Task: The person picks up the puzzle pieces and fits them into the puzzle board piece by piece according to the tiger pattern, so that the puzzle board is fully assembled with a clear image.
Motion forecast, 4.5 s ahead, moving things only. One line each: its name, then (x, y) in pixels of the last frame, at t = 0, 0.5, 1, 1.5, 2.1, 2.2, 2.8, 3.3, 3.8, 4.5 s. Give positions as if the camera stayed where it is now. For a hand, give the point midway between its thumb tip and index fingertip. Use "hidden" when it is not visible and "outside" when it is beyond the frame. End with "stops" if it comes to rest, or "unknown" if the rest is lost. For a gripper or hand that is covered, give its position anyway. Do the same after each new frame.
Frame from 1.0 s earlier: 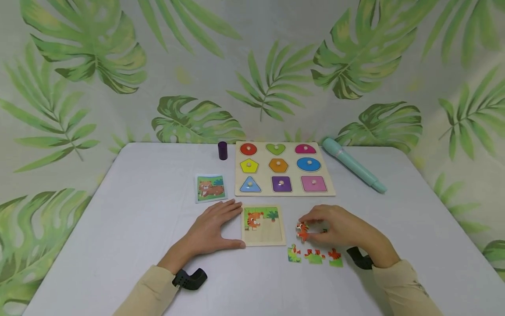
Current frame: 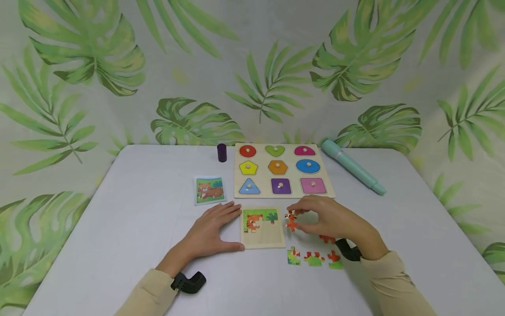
orange tiger cheek puzzle piece: (291, 222) (285, 220) (276, 219) (270, 221) (266, 223) (265, 223) (262, 226) stops
right hand: (295, 219) (288, 218) (280, 216) (274, 218) (270, 220) (269, 220) (266, 224) stops

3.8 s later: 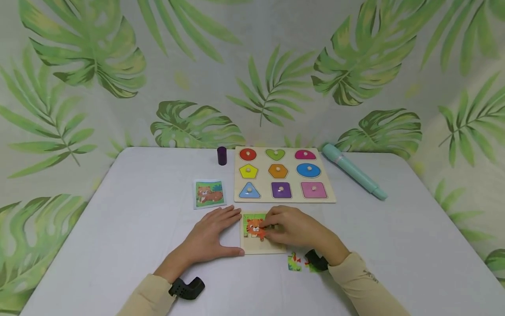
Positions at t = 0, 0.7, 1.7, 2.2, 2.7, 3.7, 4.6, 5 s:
right hand: (266, 232) (266, 233) (266, 232) (267, 232) (271, 228) (292, 228) (309, 225) (315, 226)

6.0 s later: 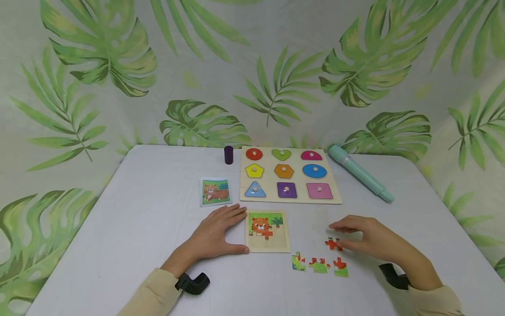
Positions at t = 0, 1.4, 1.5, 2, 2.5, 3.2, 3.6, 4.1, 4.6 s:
striped tiger back puzzle piece: (334, 244) (333, 243) (333, 243) (333, 242) (334, 240) (330, 232) (326, 226) (320, 220) (311, 215)
right hand: (335, 235) (334, 243) (335, 243) (335, 242) (335, 241) (333, 232) (329, 227) (323, 221) (315, 217)

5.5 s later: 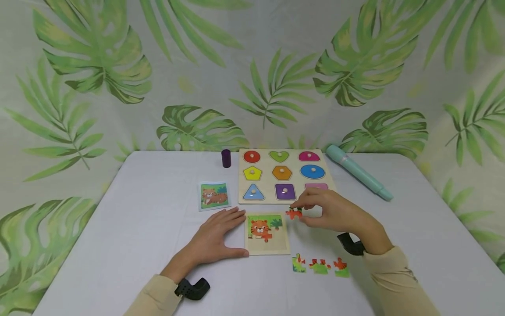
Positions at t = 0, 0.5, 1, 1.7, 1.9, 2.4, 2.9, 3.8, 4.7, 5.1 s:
striped tiger back puzzle piece: (294, 213) (290, 219) (281, 227) (278, 232) stops
right hand: (298, 215) (294, 221) (285, 228) (280, 233) (279, 232) (279, 233) (280, 233) (293, 236) (299, 252) (297, 257)

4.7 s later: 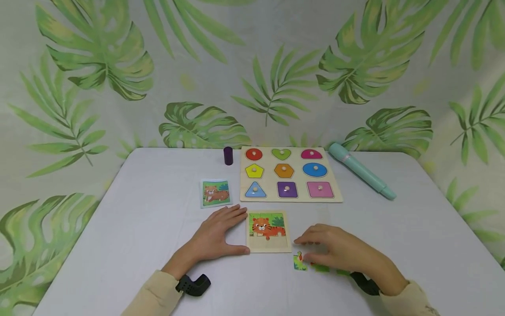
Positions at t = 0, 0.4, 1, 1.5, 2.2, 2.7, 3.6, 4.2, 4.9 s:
green corner puzzle piece with paw: (300, 262) (300, 262) (300, 261) (299, 261) (298, 260) (293, 252) (283, 241) (275, 238) (266, 239)
right hand: (300, 251) (298, 256) (300, 261) (301, 262) (300, 261) (296, 252) (286, 242) (278, 239) (269, 239)

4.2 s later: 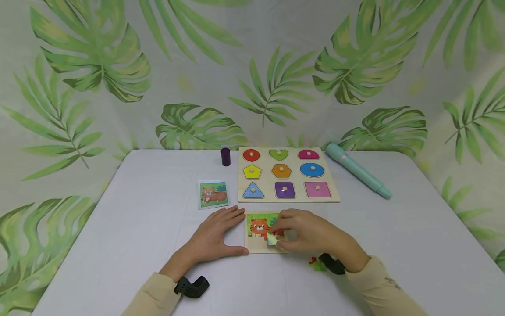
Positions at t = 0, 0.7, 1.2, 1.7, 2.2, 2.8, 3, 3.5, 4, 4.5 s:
green corner puzzle piece with paw: (273, 238) (264, 239) (257, 241) stops
right hand: (276, 239) (267, 239) (259, 241) (258, 243) (257, 243) (257, 243) (257, 242) (257, 243) (257, 243) (261, 242)

